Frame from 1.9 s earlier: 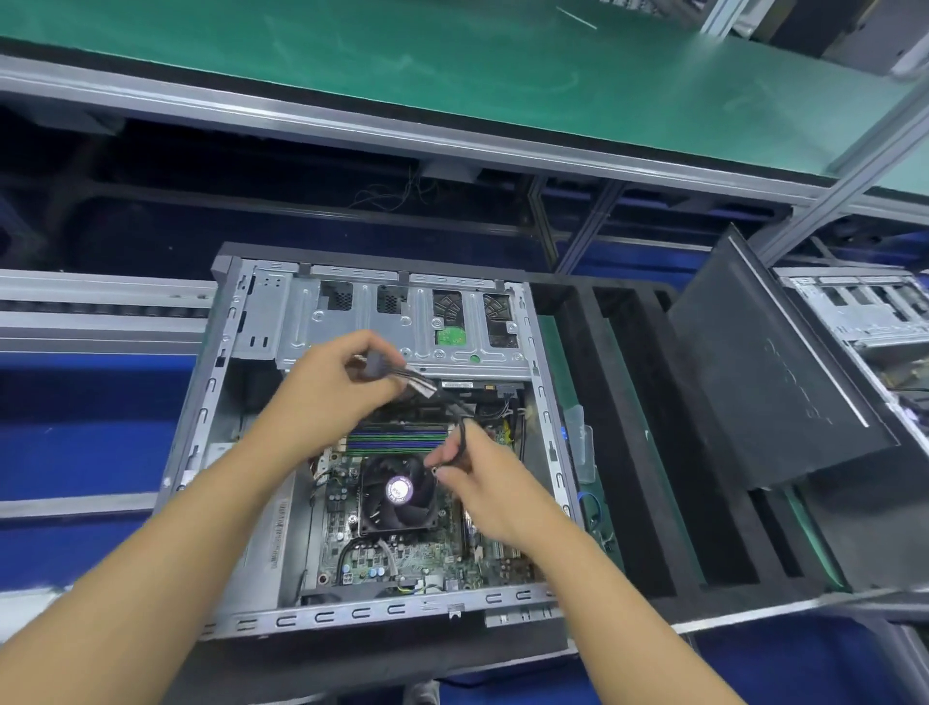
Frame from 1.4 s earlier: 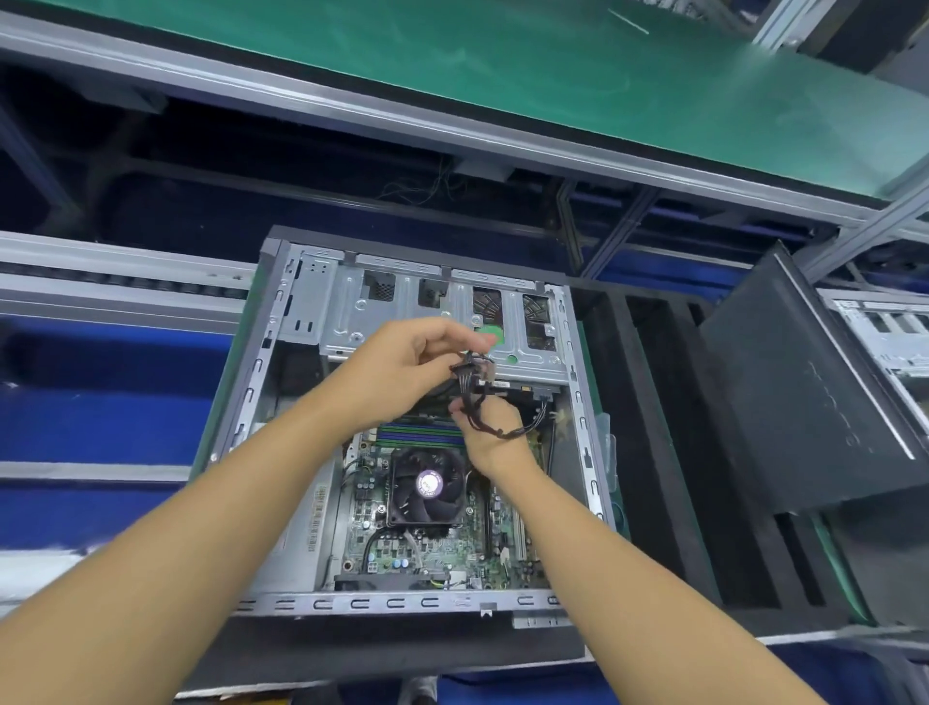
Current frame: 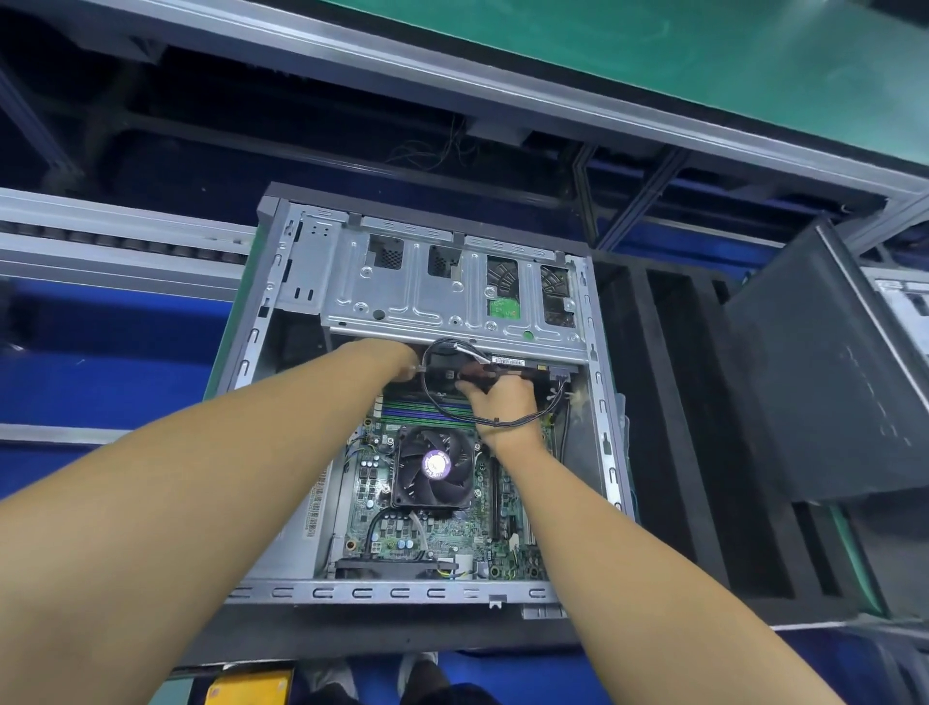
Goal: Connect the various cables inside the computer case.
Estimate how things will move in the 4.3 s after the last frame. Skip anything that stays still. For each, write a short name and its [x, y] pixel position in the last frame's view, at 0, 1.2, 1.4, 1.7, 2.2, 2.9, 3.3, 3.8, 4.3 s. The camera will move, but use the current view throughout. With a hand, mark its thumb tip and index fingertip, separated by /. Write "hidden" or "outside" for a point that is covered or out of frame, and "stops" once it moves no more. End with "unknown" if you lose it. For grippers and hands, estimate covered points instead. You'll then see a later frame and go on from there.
black power cable: [443, 408] [410, 409] [408, 420] [418, 431] [432, 435] [411, 440] [410, 437] [405, 439] [402, 442]
left hand: [397, 371]/[384, 381] [400, 366]/[398, 380] [401, 370]/[394, 378] [403, 363]/[398, 356] [420, 371]/[417, 376] [409, 365]/[404, 354] [412, 365]/[408, 351] stops
right hand: [458, 379]/[482, 414] [459, 368]/[469, 358] [457, 371]/[475, 402] [467, 373]/[484, 404] [474, 373]/[484, 403] [449, 378]/[480, 408] [466, 383]/[485, 404] [470, 373]/[480, 353] [469, 377]/[478, 375]

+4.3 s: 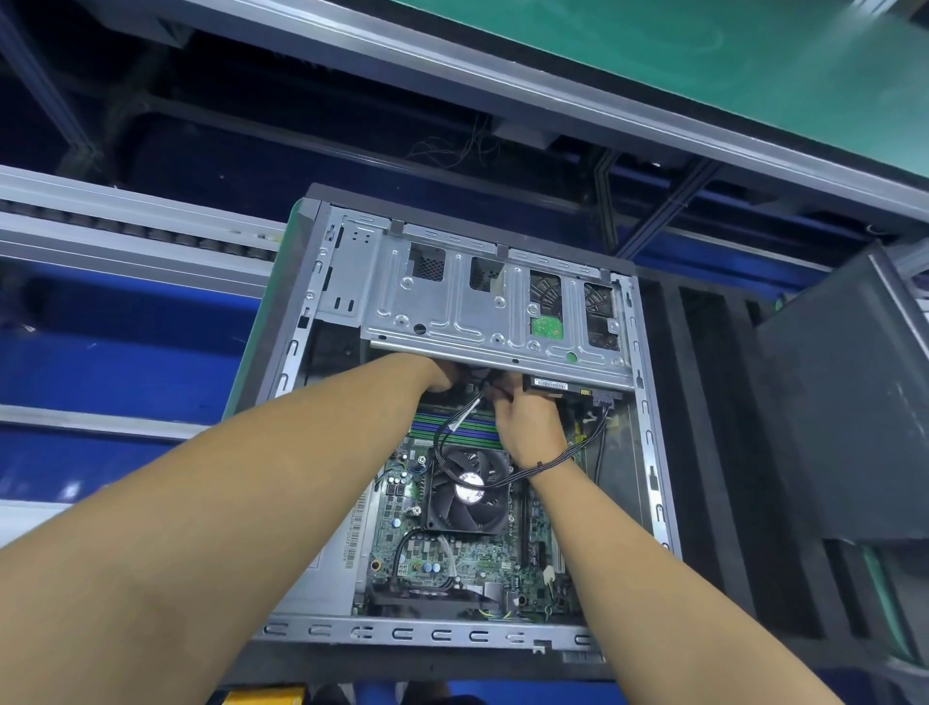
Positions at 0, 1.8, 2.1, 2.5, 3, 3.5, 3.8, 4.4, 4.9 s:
black power cable: [450, 474] hidden [435, 482] [439, 487] [446, 494] [642, 576] stops
blue SATA cable: hidden hidden hidden hidden hidden hidden hidden [659, 540] [702, 551]

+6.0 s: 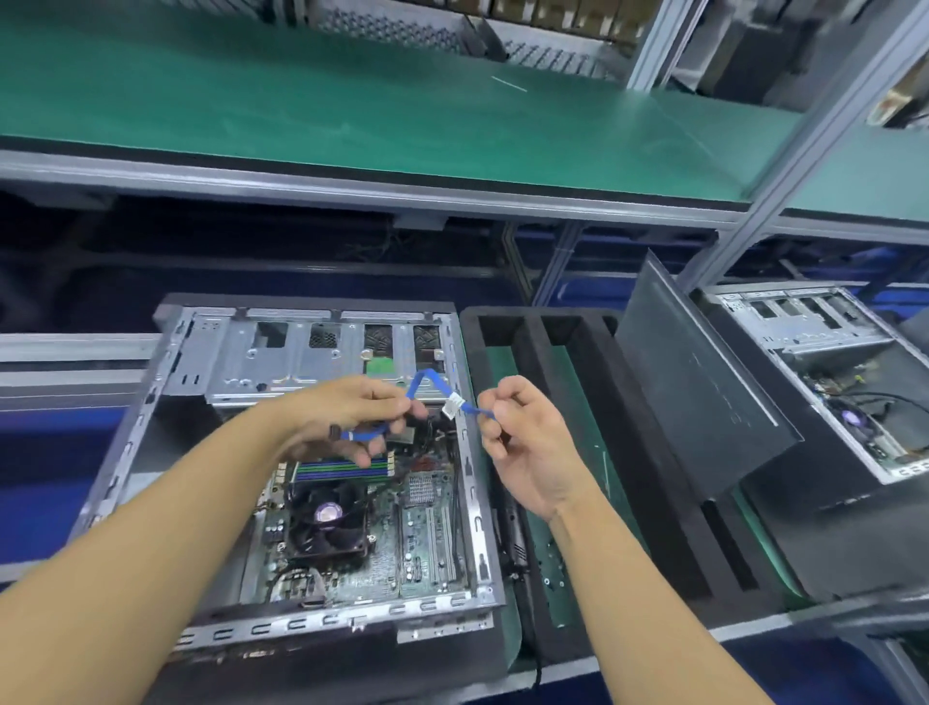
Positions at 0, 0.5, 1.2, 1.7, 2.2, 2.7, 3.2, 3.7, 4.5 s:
blue SATA cable: [425, 374] [344, 358] [393, 388] [387, 385] [396, 385] [351, 453] [319, 489] [329, 501] [369, 424]
left hand: [413, 406]/[425, 419] [334, 393]/[359, 382] [338, 383]/[367, 384] [332, 385]/[357, 379] [358, 417]/[373, 416] [322, 394]/[304, 457] [320, 442]/[330, 446] [337, 420]/[344, 448] [408, 425]/[406, 429]
right hand: [489, 409]/[499, 400] [401, 429]/[406, 416] [390, 472]/[370, 468] [397, 438]/[384, 433] [381, 463]/[375, 459] [422, 457]/[411, 420] [370, 460]/[368, 448] [394, 426]/[405, 430] [408, 441]/[404, 429]

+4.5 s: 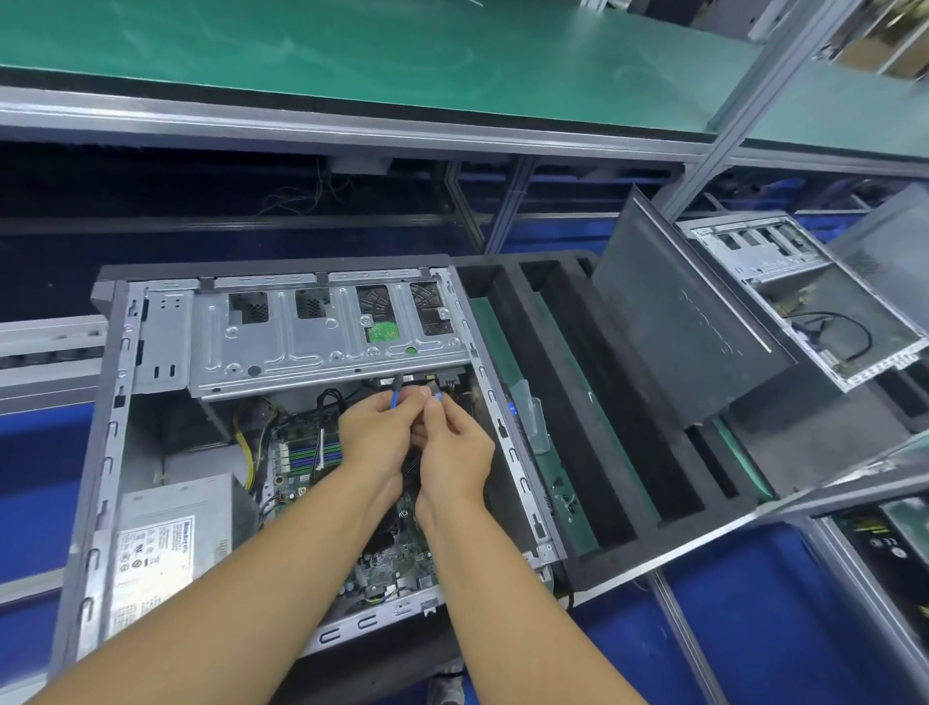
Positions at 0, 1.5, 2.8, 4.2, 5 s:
blue SATA cable: [396, 395] [399, 402] [416, 439] [390, 435] [420, 424]
left hand: [430, 392]/[429, 395] [428, 392]/[428, 397] [409, 426]/[413, 425] [384, 432]/[384, 430] [408, 402]/[420, 419]
right hand: [430, 408]/[424, 395] [429, 399]/[423, 396] [407, 452]/[397, 466] [397, 483]/[390, 469] [425, 459]/[412, 464]

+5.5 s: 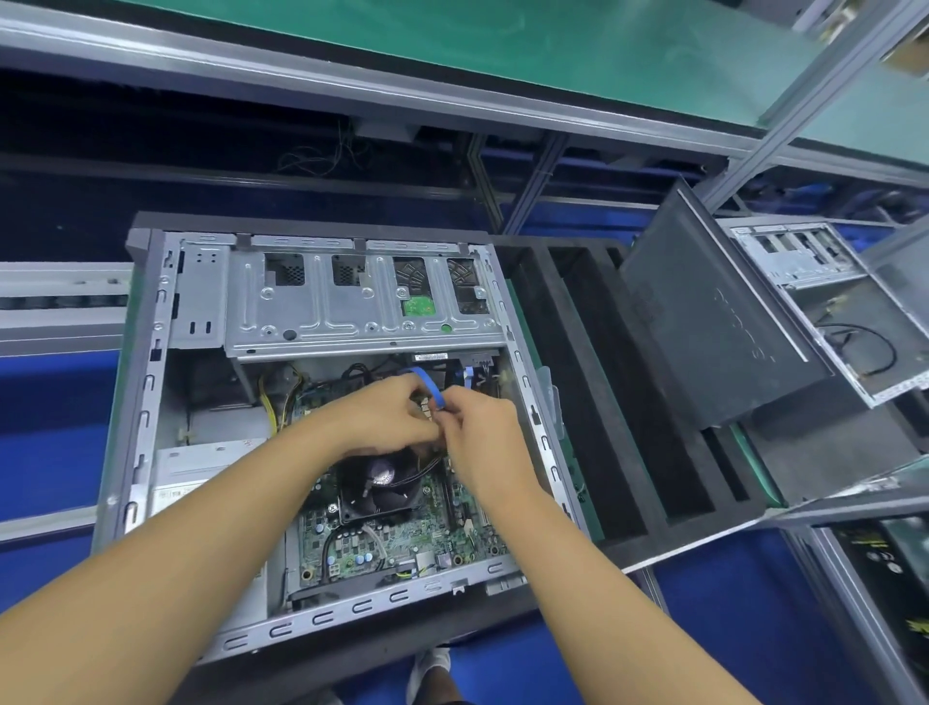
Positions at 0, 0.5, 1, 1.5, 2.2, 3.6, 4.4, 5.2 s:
blue SATA cable: [428, 385] [435, 387] [446, 383] [453, 374] [449, 387] [465, 382] stops
yellow multicolored power cable bundle: [269, 408] [269, 408] [269, 408] [269, 408] [269, 408] hidden [277, 431] [285, 432]
left hand: [439, 431]/[450, 409] [456, 409]/[442, 429] [458, 399]/[453, 406] [395, 402]/[411, 391] [399, 406]/[411, 392] [329, 387]/[354, 372] [284, 412]/[284, 423] [325, 402]/[294, 406]
right hand: [448, 415]/[432, 413] [472, 470]/[476, 428] [471, 419]/[451, 405] [482, 415]/[460, 409] [471, 405]/[453, 412] [453, 485]/[450, 504] [391, 440]/[366, 453] [390, 429]/[365, 441]

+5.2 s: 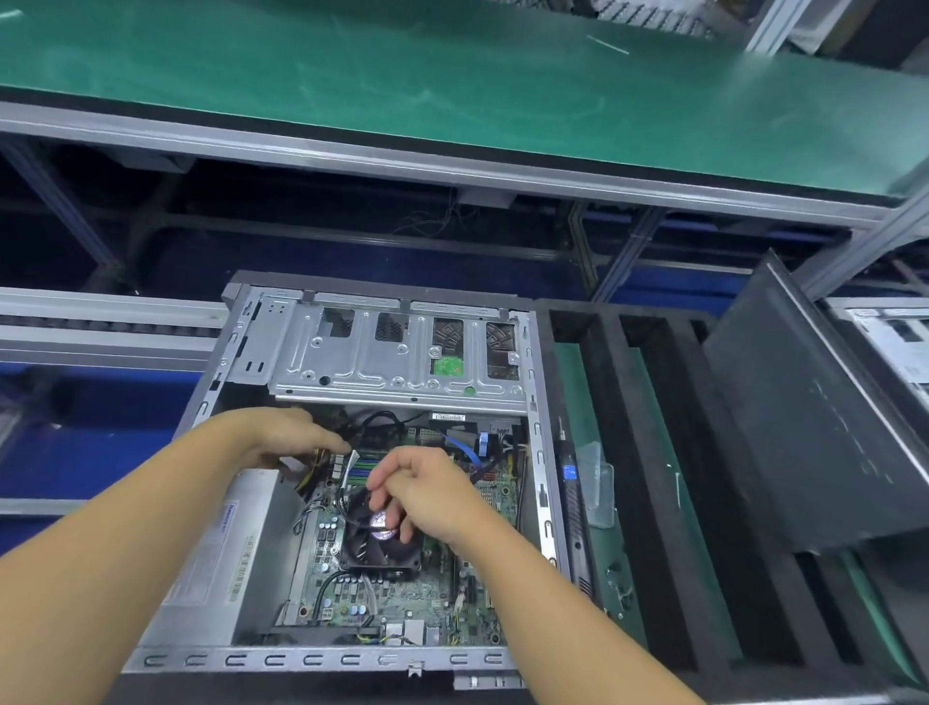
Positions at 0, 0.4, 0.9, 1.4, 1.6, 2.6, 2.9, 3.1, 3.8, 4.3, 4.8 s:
yellow multicolored power cable bundle: [314, 468] [317, 459] [369, 440] [369, 433] [375, 430] [399, 459] [378, 481] [388, 474] [393, 456] [391, 436] [381, 427]
left hand: [352, 446]/[329, 445] [326, 429]/[312, 438] [300, 454]/[313, 471] [333, 465]/[346, 460] [389, 447]/[401, 428] [349, 441]/[356, 453] [310, 440]/[329, 462] [306, 436]/[333, 456] [337, 439]/[349, 465] [350, 446]/[350, 453] [349, 432]/[350, 449]
right hand: [399, 483]/[371, 490] [400, 484]/[371, 489] [400, 485]/[371, 489] [389, 437]/[381, 438] [382, 438]/[376, 469] [452, 465]/[440, 455] [423, 496]/[408, 480] [438, 482]/[422, 466] [468, 479]/[443, 456] [459, 464]/[439, 430] [466, 459]/[430, 398]

